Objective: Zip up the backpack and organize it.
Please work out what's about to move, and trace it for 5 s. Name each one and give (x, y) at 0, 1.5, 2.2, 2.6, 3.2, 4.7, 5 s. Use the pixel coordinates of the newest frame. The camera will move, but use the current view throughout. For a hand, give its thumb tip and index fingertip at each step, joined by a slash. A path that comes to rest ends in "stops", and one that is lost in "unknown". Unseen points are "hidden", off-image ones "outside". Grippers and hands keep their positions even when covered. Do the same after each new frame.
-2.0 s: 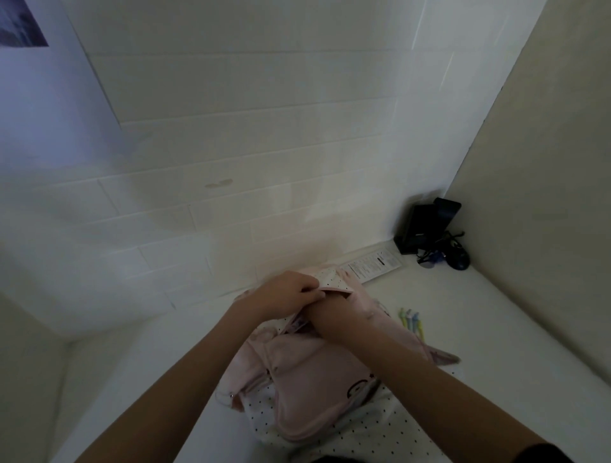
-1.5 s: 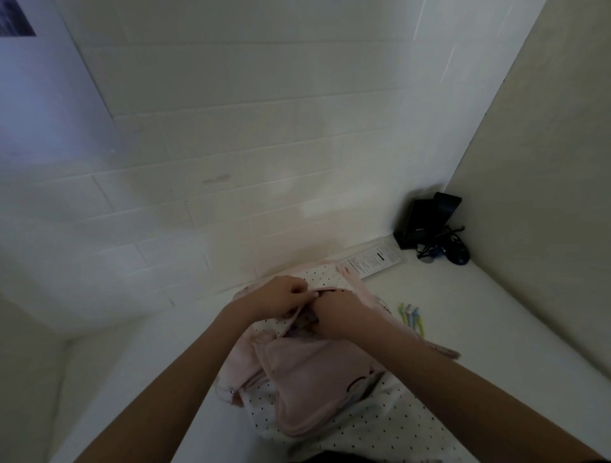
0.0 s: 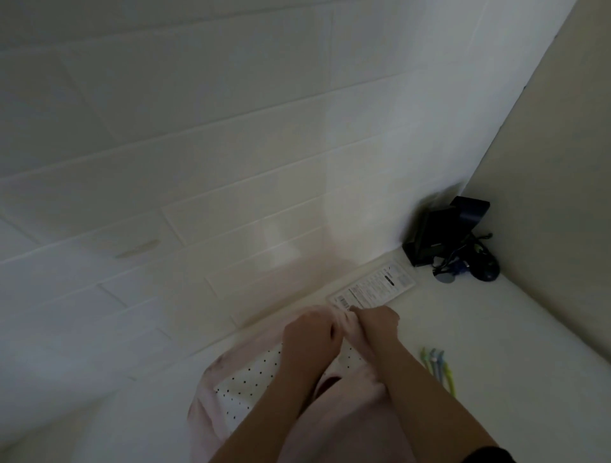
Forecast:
pink and polka-dot backpack: (329, 420) (338, 438) (338, 438) (377, 445) (377, 439) (358, 436) (355, 430)
flat white labeled packet: (372, 288) (299, 337) (248, 453) outside outside outside outside
left hand: (336, 322)/(324, 334) (290, 300)/(306, 324) (190, 435)/(216, 426) outside outside outside outside
right hand: (355, 302)/(354, 304) (325, 317)/(303, 307) (220, 440)/(223, 416) outside outside (241, 460)/outside (231, 455)/(243, 454)

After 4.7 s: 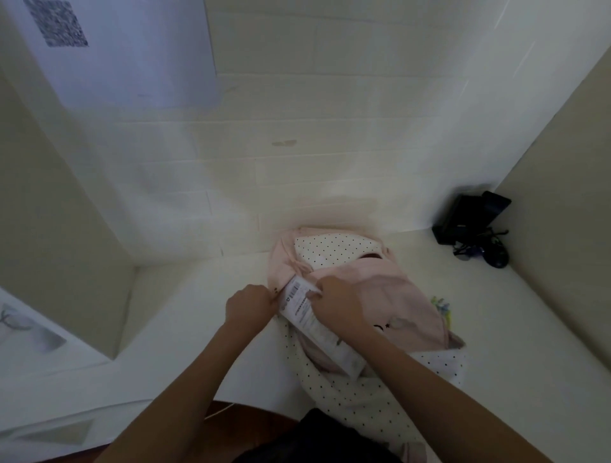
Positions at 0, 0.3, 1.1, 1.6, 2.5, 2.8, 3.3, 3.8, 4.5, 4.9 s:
pink and polka-dot backpack: (372, 329) (369, 331) (363, 327) (360, 325) (366, 322) (366, 324) (362, 329) (354, 332) (355, 335) (360, 331)
flat white labeled packet: (320, 327) (309, 324) (295, 335) (283, 322) (283, 322) (284, 324) (283, 317) hidden hidden hidden
left hand: (275, 294)/(262, 309) (274, 302)/(265, 315) (259, 283)/(260, 284) (266, 277)/(251, 297) (241, 255)/(234, 272) (265, 272)/(251, 284) (270, 264)/(264, 277) (348, 252)/(349, 245) (380, 280)/(376, 276) (327, 293)/(318, 280)
right hand: (309, 285)/(316, 297) (303, 282)/(307, 288) (283, 286)/(284, 273) (272, 294)/(282, 297) (275, 294)/(274, 292) (265, 296)/(273, 294) (285, 283)/(276, 273) (391, 286)/(391, 289) (419, 271)/(423, 275) (337, 278)/(329, 269)

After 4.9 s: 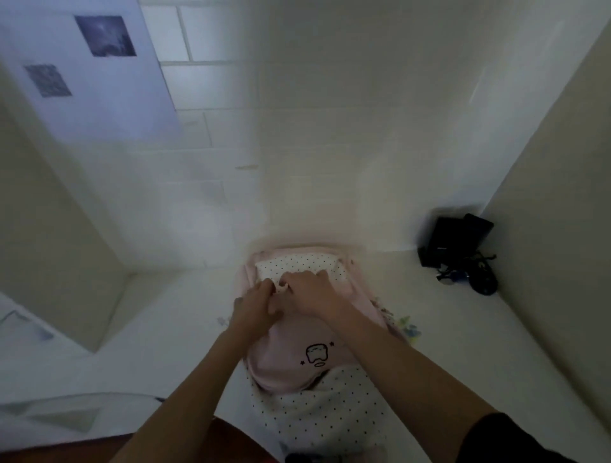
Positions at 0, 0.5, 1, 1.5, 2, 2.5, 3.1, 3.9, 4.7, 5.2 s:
pink and polka-dot backpack: (318, 348) (320, 345) (314, 348) (314, 347) (312, 351) (317, 357) (315, 356) (375, 352) (365, 351) (370, 351)
left hand: (279, 308)/(273, 294) (239, 328)/(242, 327) (270, 307)/(264, 291) (267, 297)/(259, 300) (317, 285)/(329, 268) (319, 283)/(324, 287) (325, 277)/(322, 288) (350, 277)/(354, 277) (303, 356)/(297, 328) (313, 319)/(313, 326)
right hand: (285, 294)/(282, 285) (259, 291)/(262, 293) (267, 278)/(271, 287) (346, 256)/(347, 267) (336, 254)/(330, 268) (363, 279)/(359, 289) (369, 308)/(371, 328) (442, 305)/(436, 309) (361, 383)/(362, 367) (358, 338)/(348, 320)

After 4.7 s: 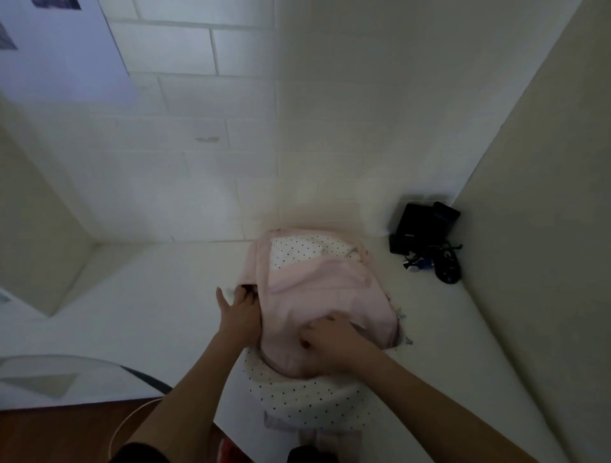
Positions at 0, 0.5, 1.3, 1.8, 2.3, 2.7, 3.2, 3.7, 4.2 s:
pink and polka-dot backpack: (315, 329) (316, 328) (308, 328) (307, 329) (308, 329) (310, 327) (313, 324) (307, 318) (285, 315)
left hand: (256, 331)/(255, 304) (266, 295)/(267, 302) (254, 276)/(249, 270) (253, 278)/(255, 272) (251, 282)/(253, 294) (243, 273)/(241, 290) (229, 276)/(247, 262) (257, 273)/(265, 278) (248, 252)/(246, 254)
right hand: (303, 358)/(308, 343) (301, 314)/(296, 296) (320, 266)/(314, 271) (321, 271)/(317, 277) (312, 274)/(298, 267) (253, 293)/(251, 274) (248, 278)/(248, 281) (263, 309)/(261, 316) (283, 318)/(283, 320)

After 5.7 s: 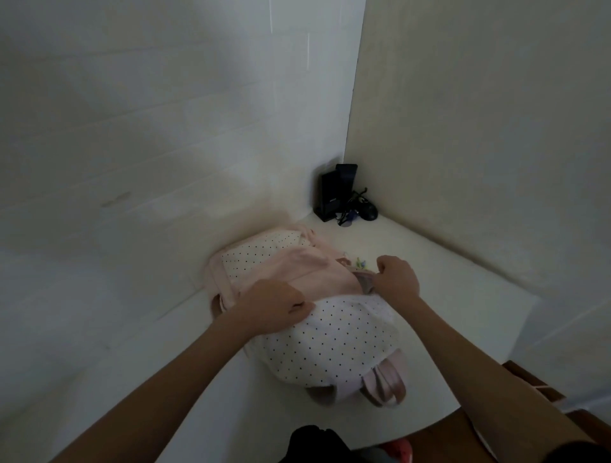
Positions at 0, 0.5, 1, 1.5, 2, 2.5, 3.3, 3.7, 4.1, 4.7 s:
pink and polka-dot backpack: (310, 310) (311, 308) (310, 310) (321, 312) (316, 314) (320, 314) (335, 266) (353, 251) (348, 270) (330, 233)
left hand: (315, 298)/(287, 309) (381, 309)/(361, 309) (386, 307)/(347, 321) (377, 285)/(369, 294) (370, 281)/(362, 288) (353, 278)/(349, 295) (298, 184)/(302, 200) (264, 159)/(301, 156) (274, 208)/(295, 207) (296, 217)/(297, 215)
right hand: (382, 278)/(384, 275) (388, 282)/(386, 292) (360, 260)/(365, 270) (362, 255)/(372, 257) (345, 231)/(344, 235) (348, 252)/(338, 242) (350, 197)/(334, 191) (344, 197)/(345, 147) (355, 213)/(346, 183) (337, 219)/(327, 186)

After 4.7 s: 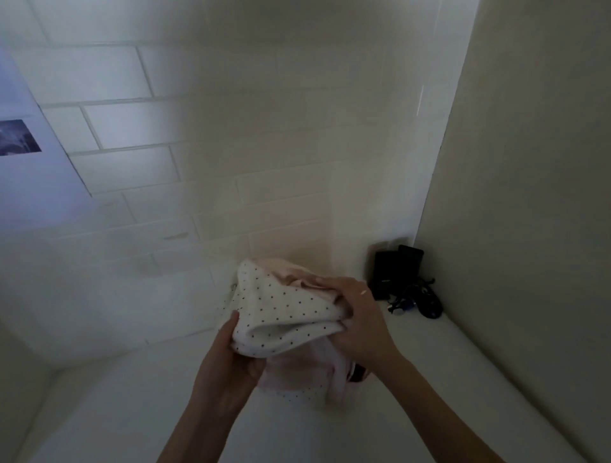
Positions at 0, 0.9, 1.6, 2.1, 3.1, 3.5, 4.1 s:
pink and polka-dot backpack: (294, 329) (285, 323) (291, 305) (317, 302) (567, 360) (561, 360) (573, 372)
left hand: (253, 304)/(265, 301) (210, 286)/(213, 307) (269, 296)/(227, 268) (287, 281)/(279, 278) (518, 292)/(517, 271) (490, 283)/(504, 271) (570, 398)/(607, 367)
right hand: (315, 316)/(317, 279) (337, 263)/(337, 263) (303, 335)/(356, 272) (362, 296)/(368, 306) outside outside outside

